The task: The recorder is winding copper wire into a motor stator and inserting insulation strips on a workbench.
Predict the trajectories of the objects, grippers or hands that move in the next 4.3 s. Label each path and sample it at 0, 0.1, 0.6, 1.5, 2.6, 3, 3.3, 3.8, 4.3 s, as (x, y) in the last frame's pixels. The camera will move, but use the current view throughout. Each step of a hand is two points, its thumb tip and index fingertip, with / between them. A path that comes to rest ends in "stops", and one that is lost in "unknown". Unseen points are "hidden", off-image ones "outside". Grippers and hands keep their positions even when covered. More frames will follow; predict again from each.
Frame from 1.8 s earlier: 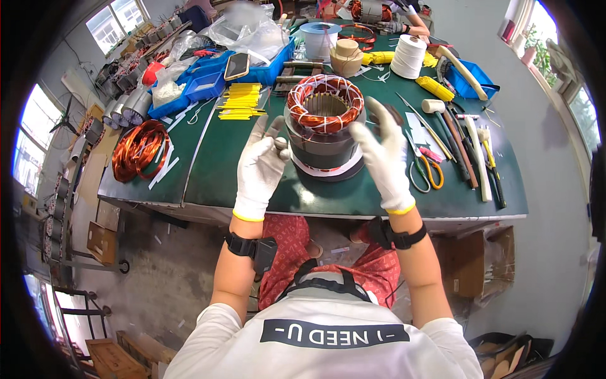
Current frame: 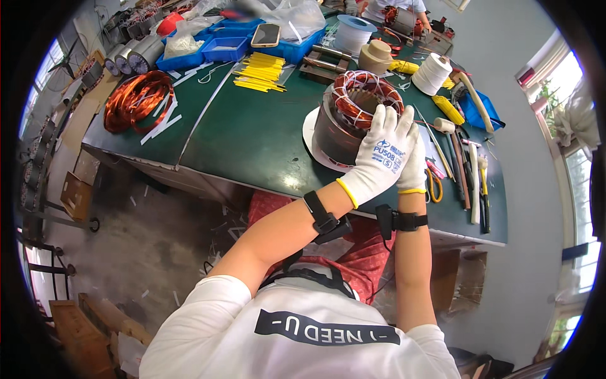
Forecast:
scissors with orange and green handles: (432, 182) (432, 182) (432, 182) (432, 182) (426, 176) (427, 187) (380, 195) (366, 194) (363, 191)
round white-topped turntable: (333, 142) (334, 142) (357, 154) hidden (345, 153) stops
left hand: (403, 142)/(415, 121) (406, 142)/(418, 122) (365, 127)/(382, 94) (357, 156)/(370, 149) (322, 171)/(320, 172) (334, 178)/(336, 181) (335, 177)/(336, 179) (337, 178)/(334, 186) (334, 179)/(332, 185)
right hand: (408, 127)/(399, 115) (412, 130)/(400, 118) (394, 134)/(387, 127) (367, 124)/(362, 100) (428, 185)/(434, 179) (413, 206)/(417, 195) (377, 216)/(386, 209) (369, 215)/(374, 201) (364, 213)/(374, 200)

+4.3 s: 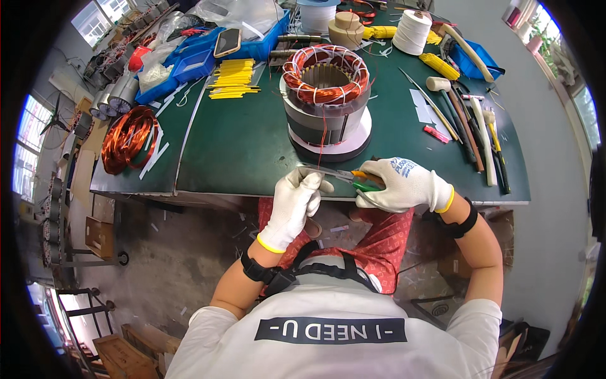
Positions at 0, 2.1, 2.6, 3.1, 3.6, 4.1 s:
scissors with orange and green handles: (352, 177) (443, 154) stops
round white-topped turntable: (330, 139) (330, 139) (340, 137) (340, 141) (350, 141) (348, 136)
left hand: (317, 173)/(319, 177) (357, 210)/(365, 199) (345, 126)/(332, 80) (328, 99)/(315, 73) (368, 110)/(368, 113) (348, 121)/(357, 117)
right hand: (356, 201)/(368, 183) (421, 78)/(407, 76) (406, 137)/(404, 128) (368, 97)/(373, 72) (357, 98)/(356, 89) (358, 80)/(363, 78)

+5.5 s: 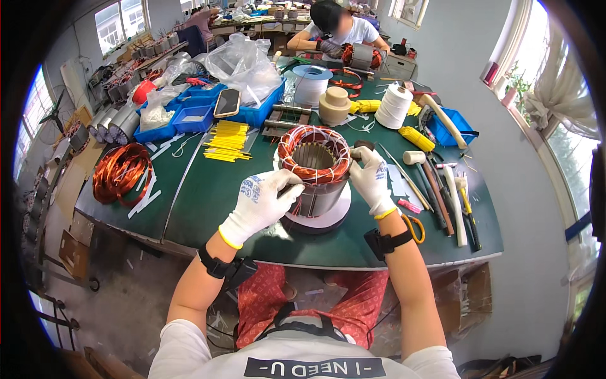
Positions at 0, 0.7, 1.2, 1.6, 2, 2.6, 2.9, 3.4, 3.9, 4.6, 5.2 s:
scissors with orange and green handles: (413, 226) (413, 226) (413, 226) (413, 226) (413, 226) (413, 226) (413, 226) (413, 226) (405, 217) (412, 215) (363, 256)
left hand: (300, 188)/(296, 186) (293, 185)/(291, 183) (288, 177)/(286, 173) (286, 175)/(285, 171) (287, 175)/(285, 171) (288, 173)/(284, 169) (284, 173)/(280, 169) (281, 173)/(278, 168) (298, 217)/(298, 218) (321, 236)/(325, 236) (330, 240)/(331, 243)
right hand: (349, 159)/(348, 155) (349, 159)/(347, 155) (352, 153)/(350, 150) (352, 154)/(349, 150) (352, 155)/(349, 149) (348, 152)/(346, 148) (381, 168)/(369, 149) (359, 354)/(390, 326) (407, 245)/(408, 228) (423, 228)/(425, 215) (365, 275)/(370, 260)

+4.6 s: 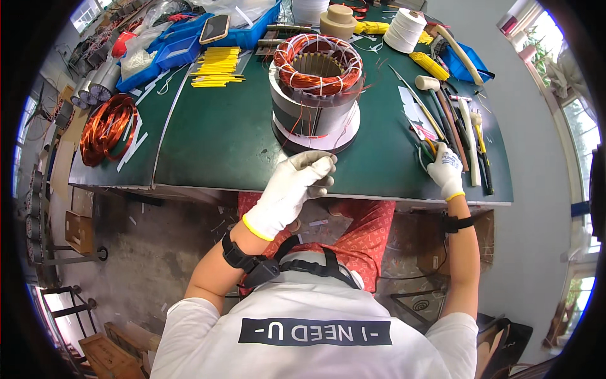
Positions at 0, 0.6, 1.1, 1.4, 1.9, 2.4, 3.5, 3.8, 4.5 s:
scissors with orange and green handles: (425, 147) (376, 186) (367, 185) (369, 189) (426, 151) stops
right hand: (436, 162)/(439, 148) (377, 208)/(382, 191) (366, 209)/(373, 189) (369, 210)/(381, 196) (376, 183)/(370, 165) (497, 89)/(497, 91) (419, 58)/(413, 50) (498, 83)/(489, 71) (307, 111)/(298, 83)

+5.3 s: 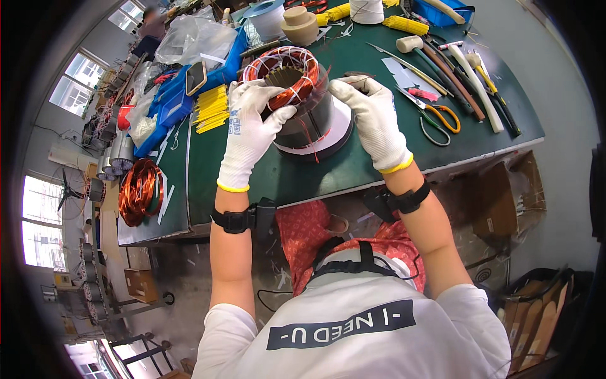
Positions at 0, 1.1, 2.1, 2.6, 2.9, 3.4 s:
motor stator with copper windings: (292, 97) (281, 101) stops
scissors with orange and green handles: (431, 115) (431, 115) (434, 109) (340, 208) (279, 219) (340, 199)
left hand: (295, 111)/(283, 93) (272, 117)/(267, 110) (271, 199)/(277, 199) (237, 209)/(243, 207) (243, 218)/(250, 218) (254, 235)/(259, 234)
right hand: (332, 87)/(331, 86) (309, 98)/(290, 91) (449, 124)/(450, 104) (349, 226)/(351, 205) (284, 238)/(289, 212) (342, 224)/(353, 203)

